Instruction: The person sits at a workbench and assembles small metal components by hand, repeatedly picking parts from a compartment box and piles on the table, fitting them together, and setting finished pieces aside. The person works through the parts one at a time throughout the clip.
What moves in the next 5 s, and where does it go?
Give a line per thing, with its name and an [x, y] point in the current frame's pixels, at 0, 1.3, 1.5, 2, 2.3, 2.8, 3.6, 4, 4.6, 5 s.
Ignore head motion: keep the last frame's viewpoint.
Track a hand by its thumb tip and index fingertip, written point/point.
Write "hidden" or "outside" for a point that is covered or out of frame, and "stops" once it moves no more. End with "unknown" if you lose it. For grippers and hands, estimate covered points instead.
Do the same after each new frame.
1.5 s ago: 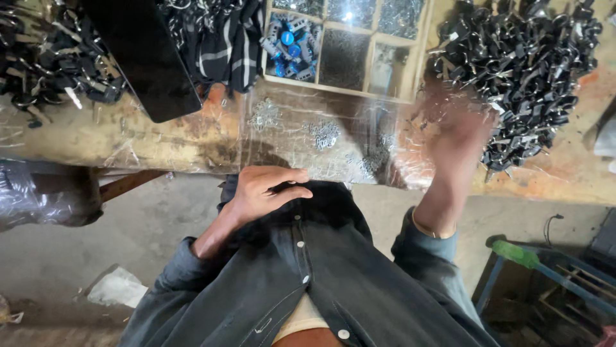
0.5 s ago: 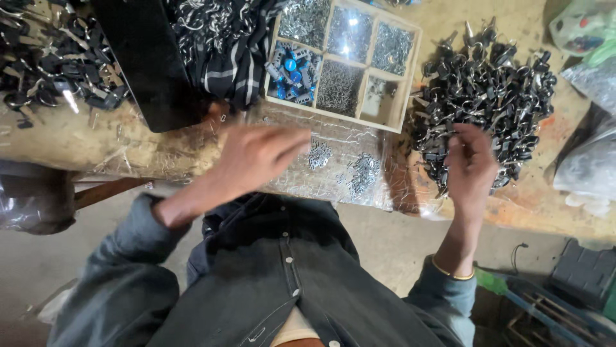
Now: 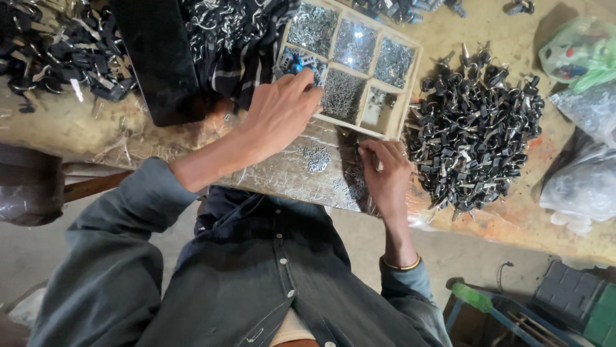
pair of black-headed keys on a ring: [364, 150] [350, 145] stops
metal lock cylinder with blue cap: hidden [304, 131] [308, 128] [322, 118] [329, 113] [343, 102] [334, 97] stops
left hand: [316, 107]/[309, 99] [303, 141]/[304, 127] [288, 149]/[304, 127] [285, 147]/[300, 126] [281, 152]/[296, 135] [339, 109]/[343, 96] [331, 105]/[333, 90] stops
right hand: [365, 151]/[366, 145] [341, 113]/[347, 105] [334, 116]/[339, 105] [332, 112]/[337, 103] [337, 106]/[341, 101] [346, 97]/[348, 90] [346, 99]/[347, 90] [340, 101]/[342, 92] [339, 100]/[339, 94] [343, 98]/[342, 84]

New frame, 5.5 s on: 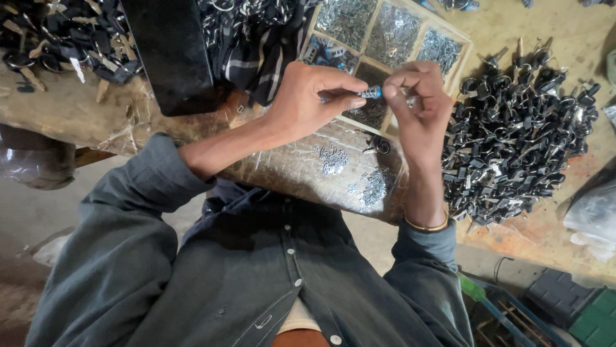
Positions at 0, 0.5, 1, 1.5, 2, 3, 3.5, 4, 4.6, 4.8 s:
right hand: [382, 92]/[386, 87] [371, 96]/[375, 90] [366, 98]/[373, 88] [375, 98]/[379, 90] [372, 95]/[376, 90] [381, 98]/[403, 77] [379, 102]/[387, 86] [379, 103]/[389, 88] [378, 101]/[379, 82] [383, 91]/[386, 87]

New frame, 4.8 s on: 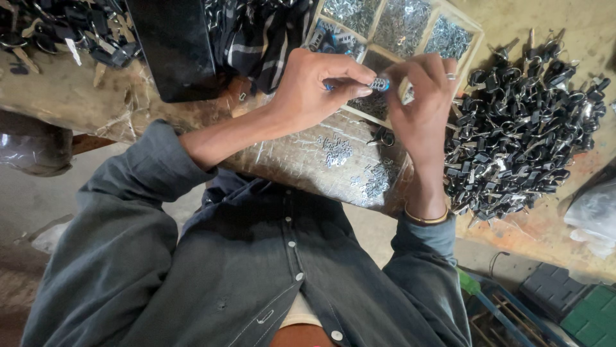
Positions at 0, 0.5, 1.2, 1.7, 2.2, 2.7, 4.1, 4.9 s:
right hand: [389, 81]/[391, 76] [388, 80]/[386, 76] [392, 76]/[388, 74] [384, 86]/[384, 76] [394, 87]/[396, 79] [393, 88]/[391, 79] [394, 90]/[390, 77] [433, 113]/[436, 110]

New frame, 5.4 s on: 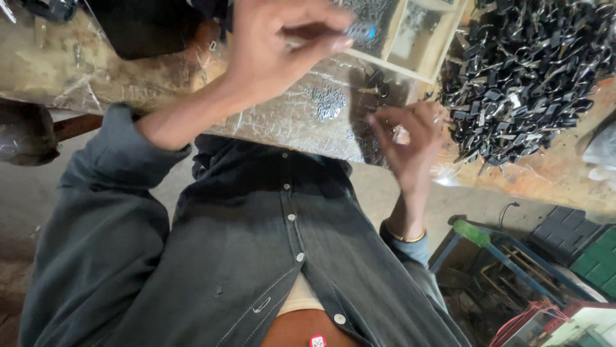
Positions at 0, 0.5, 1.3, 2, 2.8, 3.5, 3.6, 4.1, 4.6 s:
metal lock cylinder with blue cap: [361, 32] [301, 142] [301, 141] [295, 139] [307, 143] [302, 141] [302, 140] [300, 139] [280, 129]
left hand: [341, 41]/[345, 25] [290, 149]/[288, 134] [292, 151]/[291, 139] [287, 148]/[285, 136] [296, 154]/[297, 147] [294, 150]/[292, 138] [294, 149]/[292, 138] [290, 148]/[290, 141] [273, 140]/[268, 128]
right hand: [369, 121]/[379, 115] [332, 163]/[351, 141] [311, 149]/[325, 138] [316, 156]/[317, 152] [312, 157]/[320, 149] [329, 154]/[331, 152] [323, 152]/[326, 149] [305, 148]/[309, 139] [303, 158]/[304, 147]

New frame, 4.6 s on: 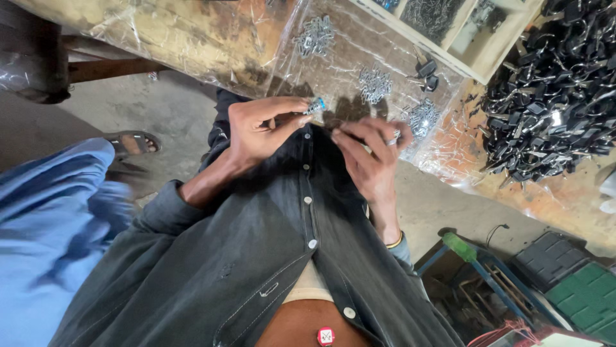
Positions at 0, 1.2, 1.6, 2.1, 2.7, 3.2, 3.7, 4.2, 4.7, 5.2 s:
pair of black-headed keys on a ring: [427, 74] [427, 74] [427, 74] [427, 74] [427, 74] [427, 74] [427, 74] [427, 74] [439, 120] [371, 130]
metal lock cylinder with blue cap: [315, 107] [281, 87] [291, 93] [327, 116] [330, 121] [329, 118] [331, 118] [334, 139] [337, 119] [332, 123]
left hand: [305, 117]/[302, 103] [272, 102]/[267, 89] [282, 106]/[277, 93] [315, 127]/[316, 114] [320, 131]/[319, 119] [320, 129]/[318, 116] [317, 130]/[320, 120] [330, 143]/[337, 131] [327, 121]/[334, 109] [323, 124]/[303, 118]
right hand: [332, 141]/[337, 130] [299, 87]/[307, 50] [318, 130]/[316, 117] [333, 129]/[346, 123] [370, 146]/[385, 131] [339, 138]/[343, 134] [330, 132]/[343, 123] [375, 112]/[380, 110] [435, 129]/[452, 123] [363, 141]/[365, 127]

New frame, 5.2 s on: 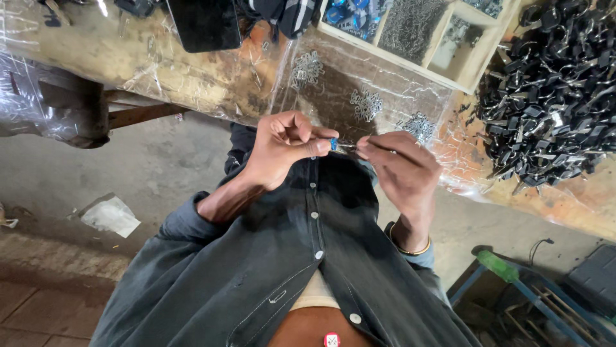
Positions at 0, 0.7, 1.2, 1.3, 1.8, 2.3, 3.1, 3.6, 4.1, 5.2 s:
metal lock cylinder with blue cap: hidden hidden hidden hidden hidden [379, 4] outside [414, 13] stops
left hand: [324, 146]/[304, 142] [322, 200]/[314, 185] [350, 139]/[346, 131] [356, 105]/[351, 98] [352, 2]/outside [383, 14]/outside [417, 10]/outside [409, 26]/[412, 0] [410, 24]/[411, 5] [413, 27]/[414, 7]
right hand: [361, 159]/[360, 145] [559, 49]/[592, 5] [521, 46]/[535, 31] [529, 54]/[548, 43] [540, 104]/[541, 114] [432, 101]/[443, 91] [437, 23]/[445, 10] [434, 18]/[433, 4] [429, 13]/[435, 3] [427, 18]/[428, 7]

